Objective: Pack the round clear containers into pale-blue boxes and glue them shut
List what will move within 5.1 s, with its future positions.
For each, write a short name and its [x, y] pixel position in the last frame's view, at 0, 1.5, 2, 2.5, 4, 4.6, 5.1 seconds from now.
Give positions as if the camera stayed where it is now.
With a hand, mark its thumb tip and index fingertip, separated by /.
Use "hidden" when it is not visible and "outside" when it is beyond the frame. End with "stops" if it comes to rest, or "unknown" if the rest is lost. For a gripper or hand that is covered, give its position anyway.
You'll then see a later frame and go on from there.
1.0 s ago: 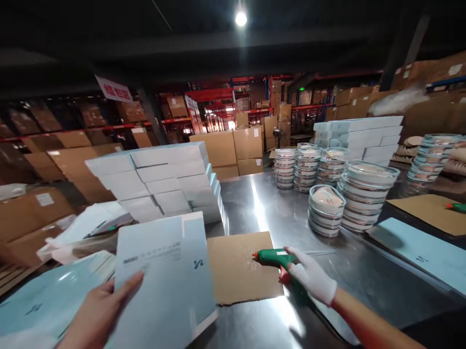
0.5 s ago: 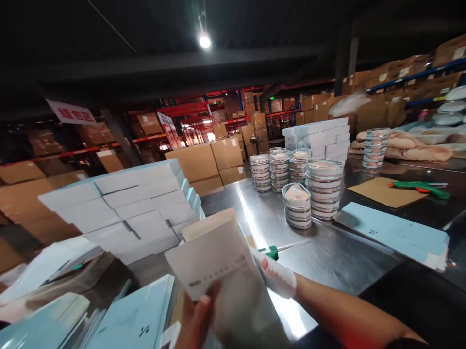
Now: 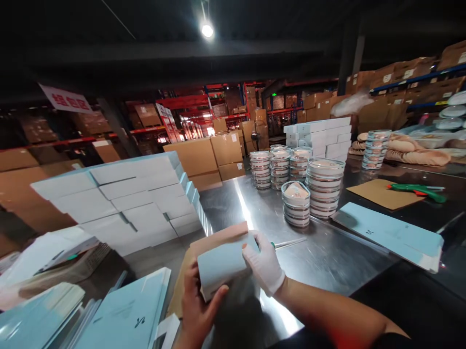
pale-blue cardboard box: [227, 271] [215, 272] [216, 273] [229, 280] hidden [250, 260] [235, 275]
green hot glue gun: hidden hidden [260, 230] [264, 271] [264, 271] [264, 271] [262, 266]
round clear container: [296, 192] [296, 192] [296, 192] [296, 192] [285, 193] [259, 237] [232, 268]
left hand: [219, 284]/[201, 262] [211, 264]/[202, 255] [199, 263]/[194, 254] [205, 265]/[204, 253] unknown

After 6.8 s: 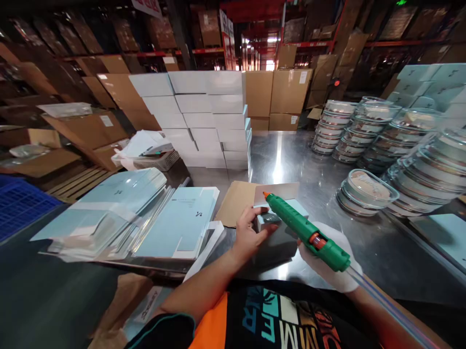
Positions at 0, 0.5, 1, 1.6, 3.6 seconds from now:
pale-blue cardboard box: [277, 228] [274, 229] [276, 231] [266, 228] hidden
green hot glue gun: hidden [320, 211] [294, 214] stops
left hand: [276, 224]/[268, 212] [266, 218]/[259, 209] [266, 222]/[262, 211] [259, 229]/[263, 223] [264, 209]/[228, 178]

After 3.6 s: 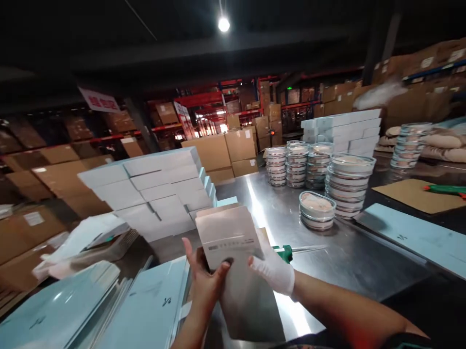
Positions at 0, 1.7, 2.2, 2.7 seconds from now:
pale-blue cardboard box: [239, 271] [247, 274] [248, 283] [254, 276]
left hand: [226, 261]/[188, 241] [256, 302]/[232, 246] [248, 311]/[242, 272] [241, 312]/[220, 273]
right hand: [253, 261]/[237, 227] [257, 265]/[264, 273] [250, 267]/[253, 259] [282, 265]/[272, 254]

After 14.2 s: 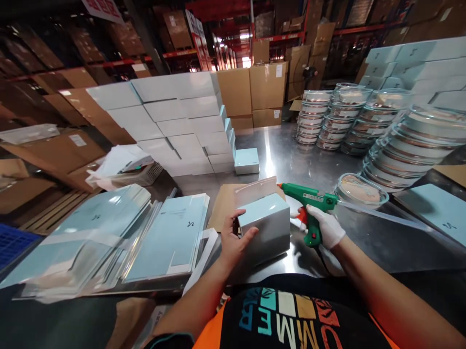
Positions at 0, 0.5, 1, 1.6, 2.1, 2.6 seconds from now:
pale-blue cardboard box: [262, 227] [267, 229] [266, 226] [265, 228] [266, 157] [245, 151]
green hot glue gun: [309, 202] [290, 203] [270, 204] stops
left hand: [255, 227]/[243, 213] [253, 233]/[246, 216] [250, 231]/[241, 215] [254, 238]/[262, 226] [247, 231]/[242, 216] [255, 235]/[250, 218]
right hand: [304, 204]/[299, 216] [283, 207]/[278, 198] [277, 230]/[278, 213] [282, 234]/[273, 219] [273, 158]/[279, 154] [260, 155]/[265, 149]

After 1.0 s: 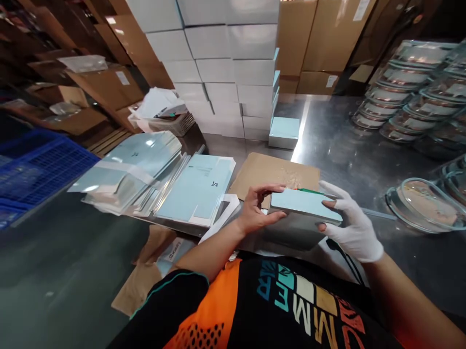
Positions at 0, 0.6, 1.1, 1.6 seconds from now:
pale-blue cardboard box: [304, 215] [302, 217] [317, 133] [289, 121]
left hand: [285, 215]/[276, 194] [289, 225]/[303, 216] [274, 211]/[270, 193] [280, 217]/[277, 198]
right hand: [315, 223]/[323, 205] [316, 228]/[314, 209] [327, 136]/[335, 133] [308, 129]/[315, 124]

